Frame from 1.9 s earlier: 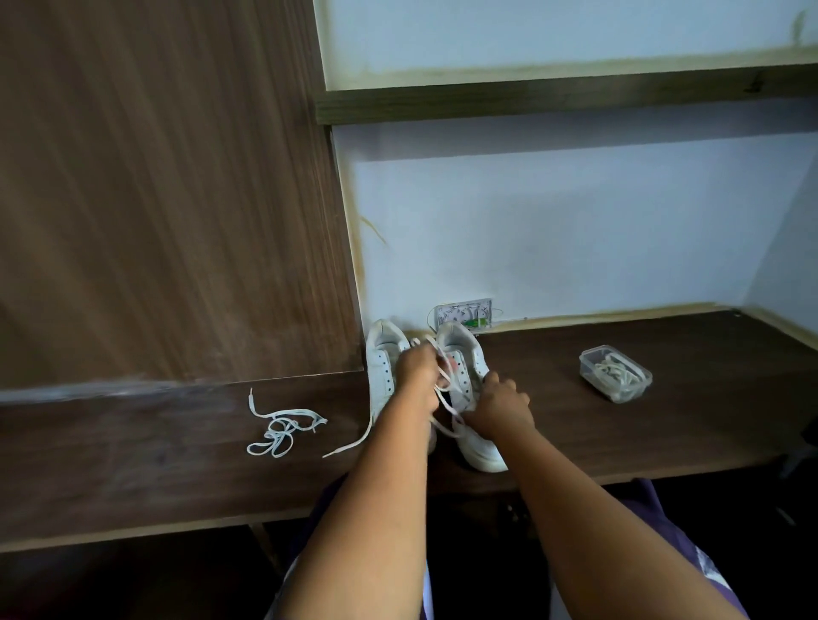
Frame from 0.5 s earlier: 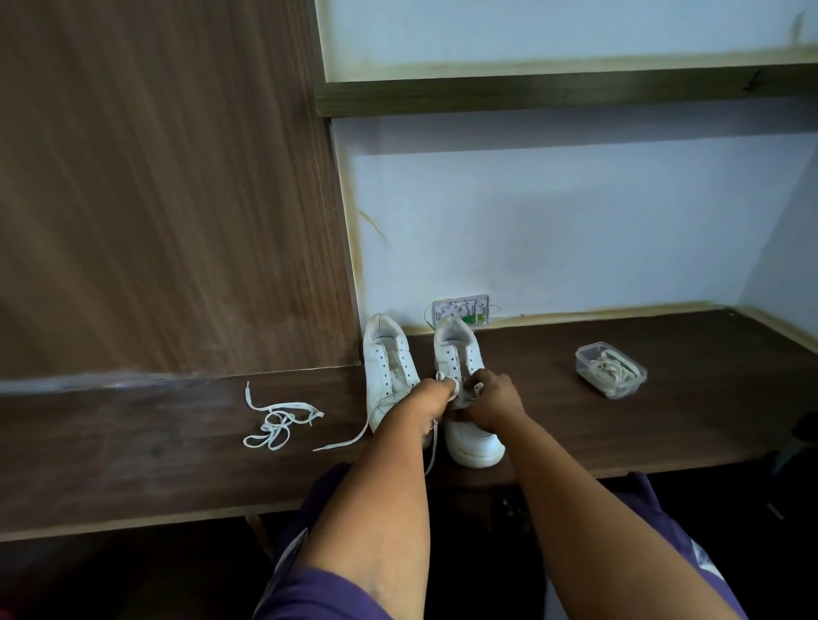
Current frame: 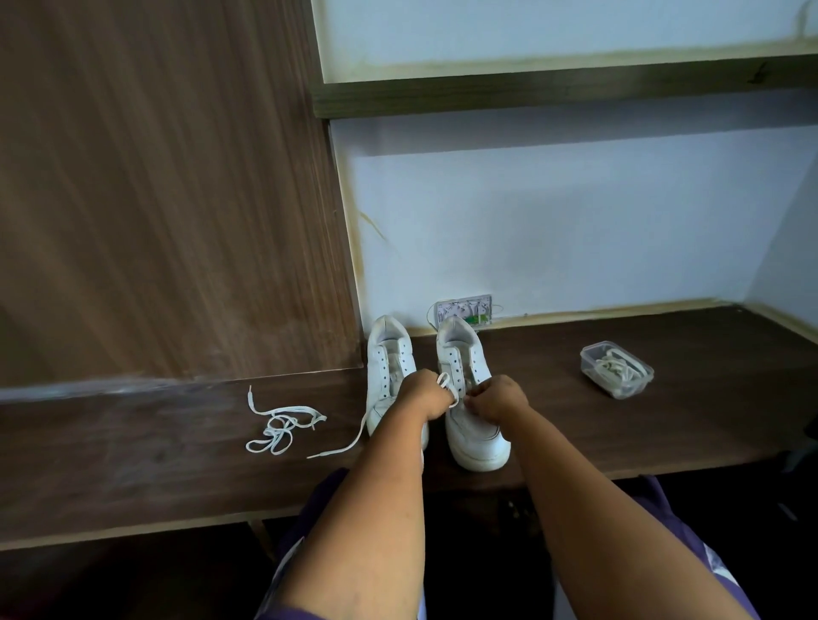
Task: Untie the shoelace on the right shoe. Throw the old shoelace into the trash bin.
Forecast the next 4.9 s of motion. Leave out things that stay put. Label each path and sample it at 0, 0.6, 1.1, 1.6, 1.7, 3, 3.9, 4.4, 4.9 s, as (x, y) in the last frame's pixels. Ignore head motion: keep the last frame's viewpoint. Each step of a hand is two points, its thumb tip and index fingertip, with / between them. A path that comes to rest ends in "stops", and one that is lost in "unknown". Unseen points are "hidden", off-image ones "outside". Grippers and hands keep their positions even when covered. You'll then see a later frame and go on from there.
old white shoelace: (445, 386) (362, 428) (365, 421) (405, 417) (417, 407) (274, 428) outside outside outside
old white shoelace: (281, 426) (281, 426) (281, 426) (281, 426) (281, 426) (281, 426) outside outside outside
left hand: (447, 393)/(441, 399) (453, 394)/(447, 388) (456, 397)/(447, 396) (412, 374)/(424, 373) (414, 365)/(426, 363) (265, 445)/(228, 411) outside outside outside
right hand: (459, 400)/(467, 401) (462, 403)/(467, 407) (463, 391)/(476, 396) (469, 388)/(477, 386) (451, 383)/(451, 366) (289, 419)/(316, 379) outside outside outside

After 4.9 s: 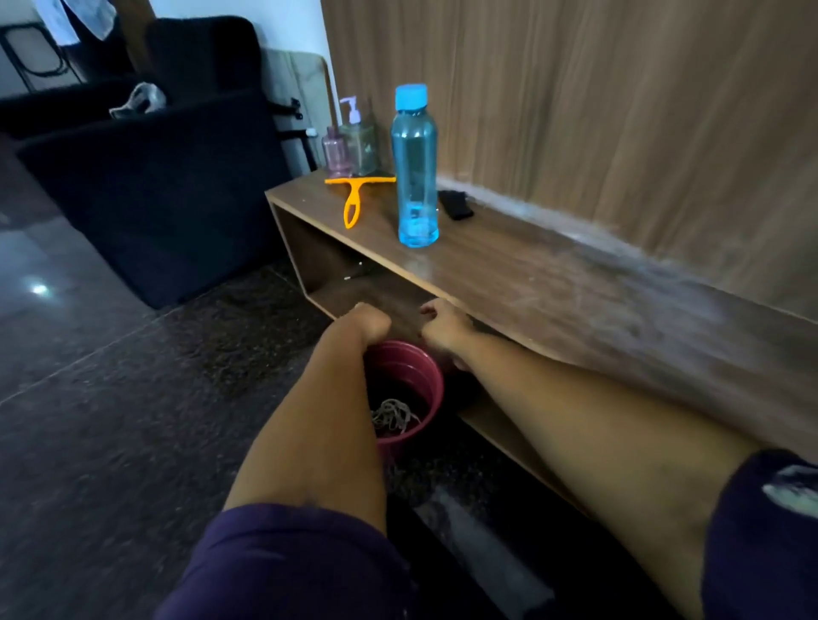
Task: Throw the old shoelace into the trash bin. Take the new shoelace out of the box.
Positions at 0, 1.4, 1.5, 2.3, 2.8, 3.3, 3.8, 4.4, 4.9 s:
left hand: (386, 320)/(380, 321) outside outside outside unknown
right hand: (422, 325)/(421, 308) outside unknown

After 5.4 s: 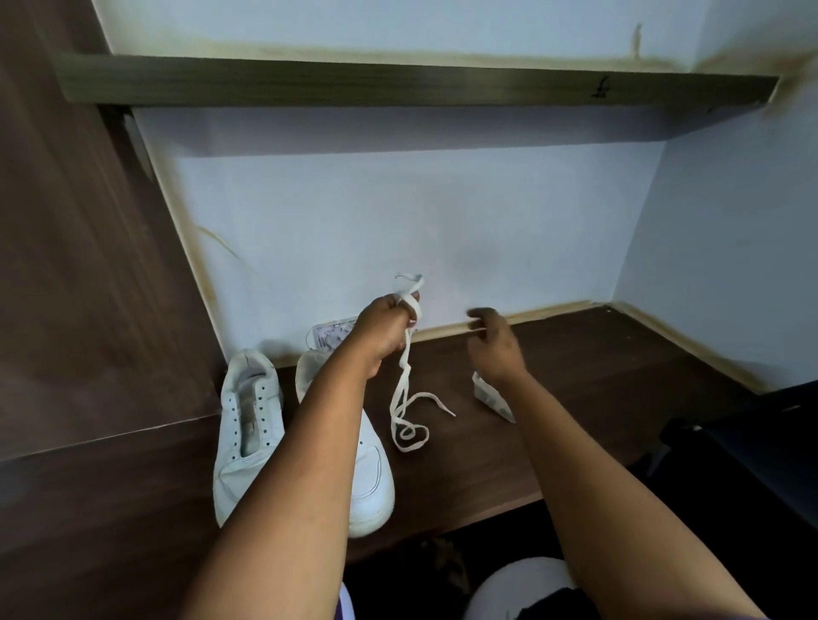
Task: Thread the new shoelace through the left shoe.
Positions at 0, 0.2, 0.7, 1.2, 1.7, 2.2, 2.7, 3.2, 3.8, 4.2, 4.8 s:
new flat white shoelace: (406, 358) (398, 359) (130, 295) (182, 415) (184, 449) (121, 499) (158, 490) (157, 484) (135, 509) (140, 518) (164, 535)
left hand: (415, 293)/(418, 314) (394, 265)/(402, 277) outside (188, 360)/(202, 364) (207, 383)/(211, 380) (136, 425)/(133, 424) (184, 393)/(182, 402) (170, 389)/(172, 394) (169, 388)/(182, 395) (162, 385)/(153, 386) (231, 418)/(233, 424)
right hand: (467, 340)/(464, 312) (377, 361)/(377, 358) (400, 392)/(408, 395) (277, 379)/(271, 380) (211, 365)/(207, 366) (206, 402)/(209, 410) (244, 446)/(256, 433) (232, 440)/(241, 427) (199, 427)/(188, 391) (186, 401)/(182, 386) (228, 418)/(220, 413)

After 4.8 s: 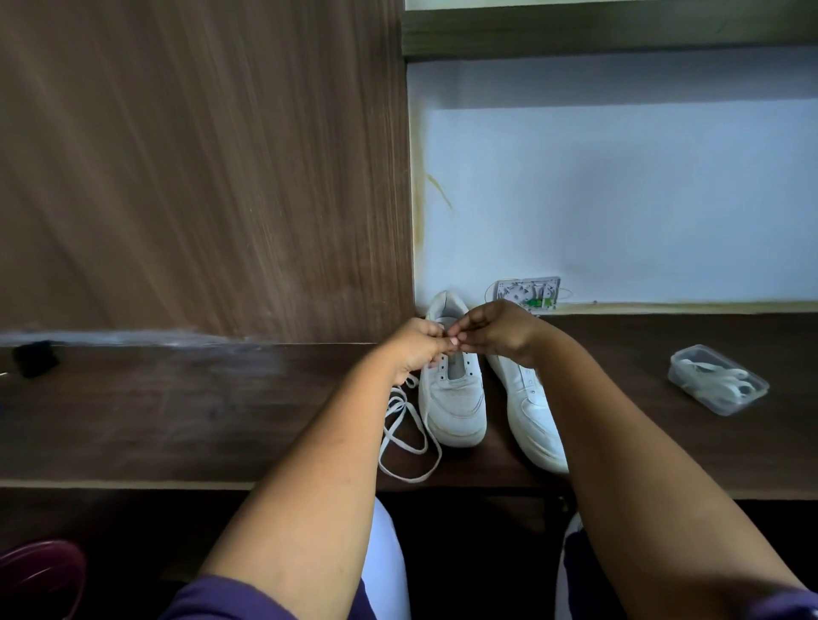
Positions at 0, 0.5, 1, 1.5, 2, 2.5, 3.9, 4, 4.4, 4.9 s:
new flat white shoelace: (404, 422) (412, 436) (419, 436) (391, 392) (418, 436) (408, 421) (392, 393) (393, 392) (412, 436) (416, 432)
white sneaker: (528, 394) (525, 387) (522, 374) stops
left hand: (456, 343)/(459, 348) (451, 347)/(451, 353) (456, 364)/(456, 370) (452, 362)/(456, 358) (454, 368)/(453, 369) (451, 357)/(458, 355) (469, 371)/(466, 369) (468, 372)/(466, 370) (463, 376)/(469, 378) (459, 377)/(452, 355)
right hand: (458, 341)/(451, 337) (494, 380)/(529, 309) (502, 390)/(541, 309) (482, 344)/(482, 343) (466, 341)/(479, 353) (479, 350)/(480, 355) (489, 387)/(480, 369) (484, 388)/(479, 371) stops

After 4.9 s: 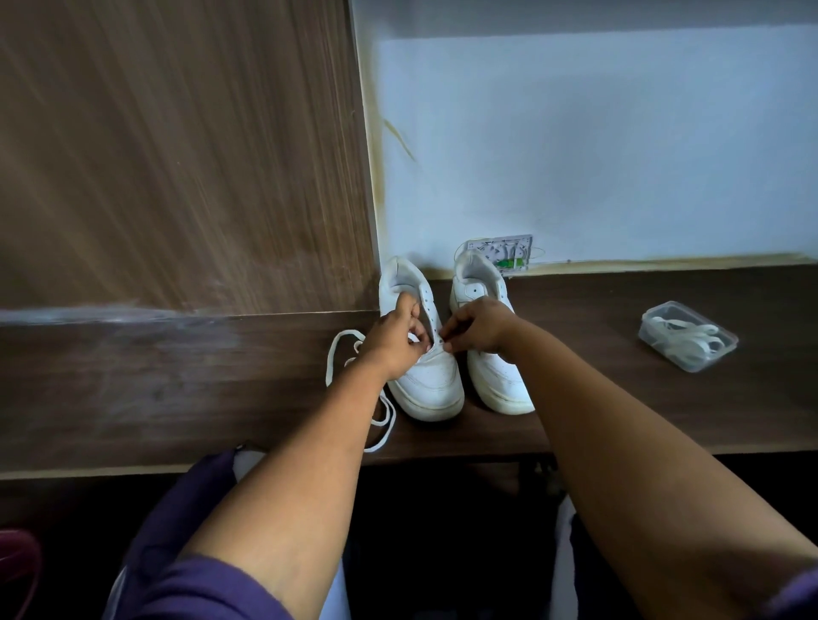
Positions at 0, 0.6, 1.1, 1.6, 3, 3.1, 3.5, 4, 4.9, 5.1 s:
new flat white shoelace: (377, 403) (352, 371) (354, 364) (450, 315) (420, 262) (416, 278) (431, 318) (470, 314) (461, 258) (475, 239)
white sneaker: (422, 348) (423, 347) (423, 347) (425, 345) (420, 374) stops
left hand: (422, 344)/(413, 321) (425, 341)/(419, 323) (433, 339)/(424, 323) (419, 306)/(411, 322) (421, 131)/(397, 132) (418, 138)/(398, 145) (437, 170)/(424, 184) (469, 213)/(455, 235) outside outside
right hand: (445, 351)/(441, 337) (446, 350)/(442, 336) (443, 343)/(447, 339) (506, 236)/(499, 229) (500, 375)/(512, 353) (490, 421)/(510, 406) (499, 388)/(496, 386) (554, 125)/(528, 166) outside unknown

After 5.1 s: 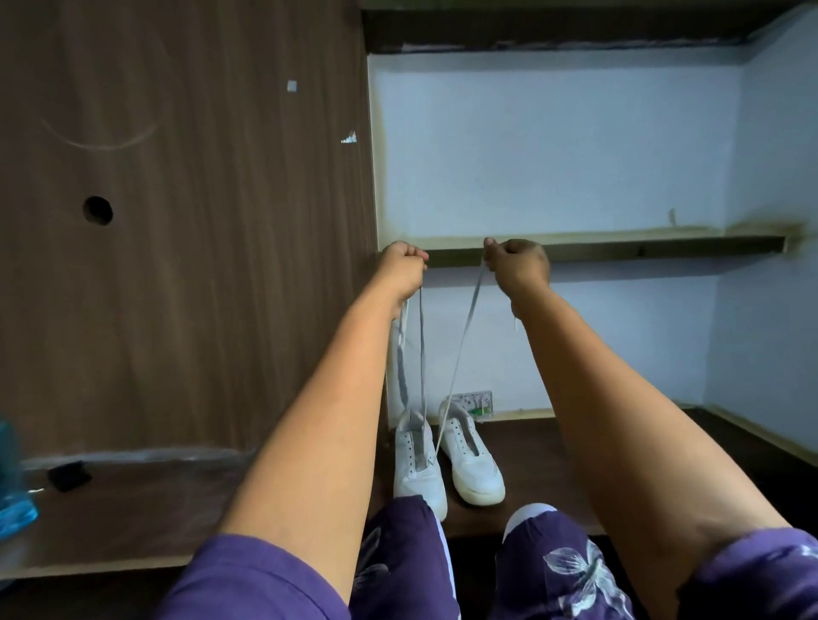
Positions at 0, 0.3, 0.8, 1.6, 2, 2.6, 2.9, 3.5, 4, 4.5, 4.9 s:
new flat white shoelace: (435, 371) (443, 351) (452, 321) (465, 292) (463, 291) (465, 284) (465, 297) (438, 493) (444, 504) (444, 517) (445, 517)
left hand: (410, 264)/(428, 259) (422, 237)/(442, 233) (437, 165)/(457, 163) (480, 71)/(490, 82) (460, 87)/(484, 88) (487, 76)/(497, 77) (478, 113)/(492, 111) (406, 356)/(412, 355) (410, 420)/(407, 419) (409, 471)/(404, 471) (405, 465)/(407, 468)
right hand: (489, 236)/(487, 261) (512, 200)/(499, 222) (483, 155)/(498, 176) (504, 107)/(507, 120) (500, 95)/(499, 102) (504, 84)/(497, 89) (491, 108)/(488, 120) (459, 374)/(460, 374) (429, 426)/(426, 432) (424, 461)/(420, 461) (414, 463)/(411, 461)

